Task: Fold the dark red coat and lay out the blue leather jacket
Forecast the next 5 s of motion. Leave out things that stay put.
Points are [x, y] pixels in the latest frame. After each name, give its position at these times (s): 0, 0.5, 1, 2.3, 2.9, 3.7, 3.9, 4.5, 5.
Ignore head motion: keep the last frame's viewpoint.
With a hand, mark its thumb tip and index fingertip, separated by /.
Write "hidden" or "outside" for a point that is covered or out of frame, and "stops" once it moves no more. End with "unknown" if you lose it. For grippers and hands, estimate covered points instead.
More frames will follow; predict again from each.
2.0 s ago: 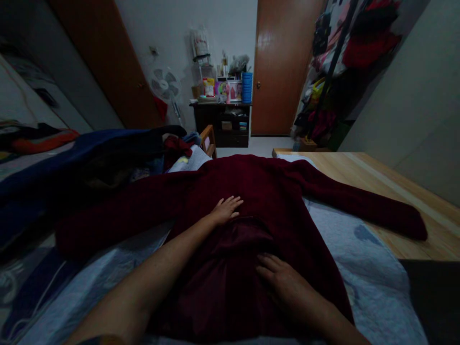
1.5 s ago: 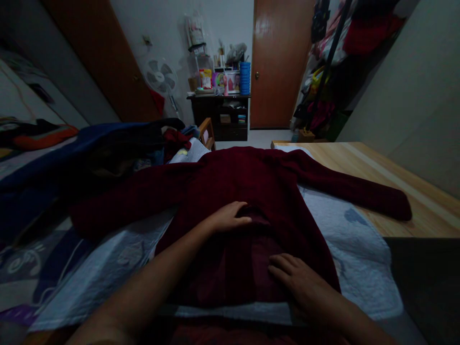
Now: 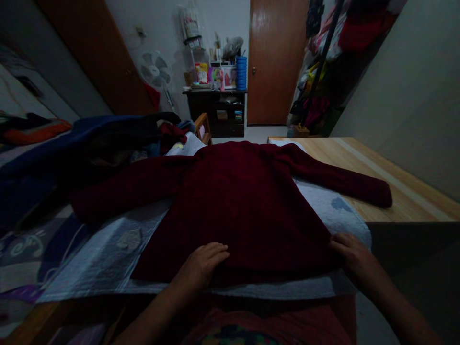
left hand: [215, 262]/[231, 256] [215, 266]/[226, 262] [219, 285]/[223, 274] [254, 233]/[256, 222] [256, 229]/[256, 224] [256, 226]/[257, 228] [257, 230]/[258, 229] [256, 233]/[256, 215] [251, 232]/[257, 221]
right hand: [336, 252]/[326, 254] [291, 256]/[281, 259] [273, 249]/[271, 252] [262, 223]/[260, 227] [260, 219]/[259, 223] [262, 216]/[262, 221] [264, 214]/[265, 219] [274, 212]/[270, 219] [264, 225]/[263, 227]

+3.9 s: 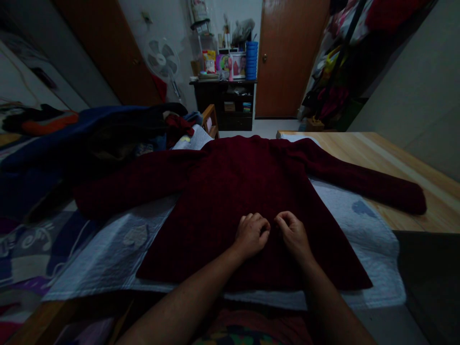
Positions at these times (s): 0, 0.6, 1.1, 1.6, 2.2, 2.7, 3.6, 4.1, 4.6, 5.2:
left hand: [267, 232]/[269, 232] [267, 236]/[267, 216] [261, 235]/[268, 222] [266, 227]/[271, 228] [265, 228]/[269, 234] [263, 234]/[266, 215] [265, 235]/[266, 217] [265, 235]/[267, 222] [267, 229]/[273, 229] [267, 230]/[272, 234]
right hand: [276, 216]/[277, 221] [288, 214]/[283, 221] [275, 228]/[274, 230] [274, 221]/[272, 224] [273, 222]/[274, 228] [280, 214]/[281, 220] [276, 230]/[278, 237] [278, 222]/[280, 229] [274, 216]/[277, 225] [271, 223]/[273, 229]

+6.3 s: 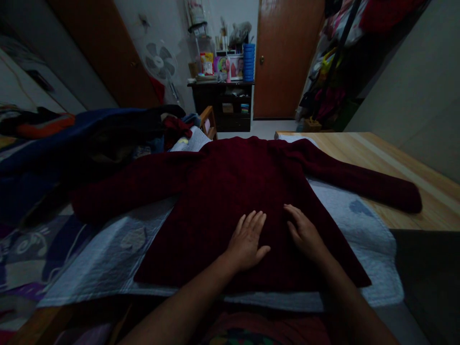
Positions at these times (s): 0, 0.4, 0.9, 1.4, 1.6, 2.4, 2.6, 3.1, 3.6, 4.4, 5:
left hand: [267, 248]/[266, 217] [265, 259]/[260, 225] [253, 258]/[250, 225] [234, 254]/[231, 227] [230, 259]/[228, 230] [199, 217]/[193, 200] [205, 208]/[200, 194] [205, 197]/[201, 190] [225, 187]/[219, 177] [236, 171]/[233, 163] [230, 160]/[227, 153]
right hand: [289, 222]/[283, 209] [287, 233]/[288, 216] [278, 248]/[286, 223] [248, 254]/[245, 228] [245, 263]/[241, 236] [307, 215]/[308, 202] [304, 199]/[314, 186] [309, 196]/[311, 186] [256, 187]/[260, 177] [245, 173]/[249, 165] [252, 164]/[255, 154]

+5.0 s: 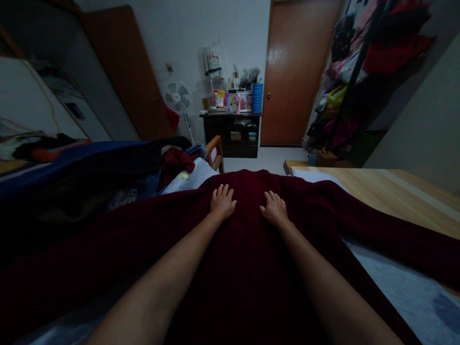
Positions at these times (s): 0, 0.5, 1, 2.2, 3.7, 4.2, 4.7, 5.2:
left hand: [236, 201]/[232, 191] [230, 202]/[223, 193] [232, 222]/[228, 210] unknown
right hand: [262, 207]/[267, 194] [270, 202]/[275, 195] [249, 222]/[250, 209] [262, 194]/[262, 193] [333, 320]/[339, 330] [283, 266]/[277, 264] [267, 240]/[264, 239] [250, 240]/[247, 240]

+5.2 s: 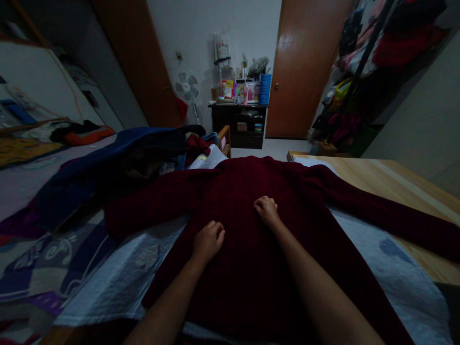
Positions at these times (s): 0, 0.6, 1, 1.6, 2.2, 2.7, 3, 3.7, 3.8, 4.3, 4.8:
dark red coat: [256, 218] [254, 219] [255, 219] [259, 220] [266, 221] [272, 224] [281, 226] [274, 221] [274, 220] stops
left hand: [222, 231]/[223, 233] [176, 210]/[178, 215] [208, 208]/[207, 206] [239, 242]/[246, 231] [183, 257]/[185, 235] [222, 262]/[227, 232] [253, 281]/[257, 243] [246, 192]/[240, 182] [250, 191]/[244, 181] [261, 192]/[261, 185] [235, 183]/[230, 178]
right hand: [256, 206]/[253, 206] [257, 218]/[256, 219] [270, 214]/[268, 211] [285, 206]/[271, 202] [291, 257]/[278, 221] [304, 202]/[298, 186] [344, 191]/[343, 182] [350, 223]/[338, 213] [342, 218]/[329, 207] [275, 200]/[281, 190] [273, 180]/[273, 186]

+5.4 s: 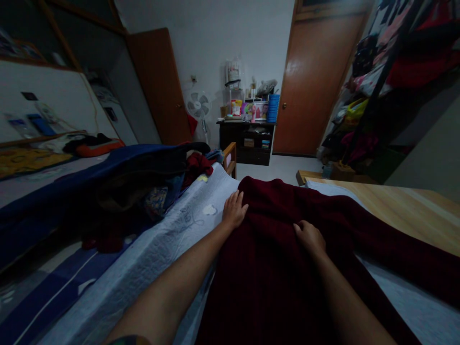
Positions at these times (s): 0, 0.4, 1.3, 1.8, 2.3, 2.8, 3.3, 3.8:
dark red coat: [278, 252] [278, 248] [279, 244] stops
left hand: [246, 205]/[243, 193] [261, 211]/[262, 204] [246, 193]/[253, 192] [254, 188]/[252, 175] unknown
right hand: [295, 224]/[296, 227] [296, 225]/[297, 226] [298, 226]/[294, 222] [299, 224]/[297, 224] [282, 210]/[283, 200] [272, 209]/[274, 203] [273, 210]/[274, 203] [278, 204]/[278, 205]

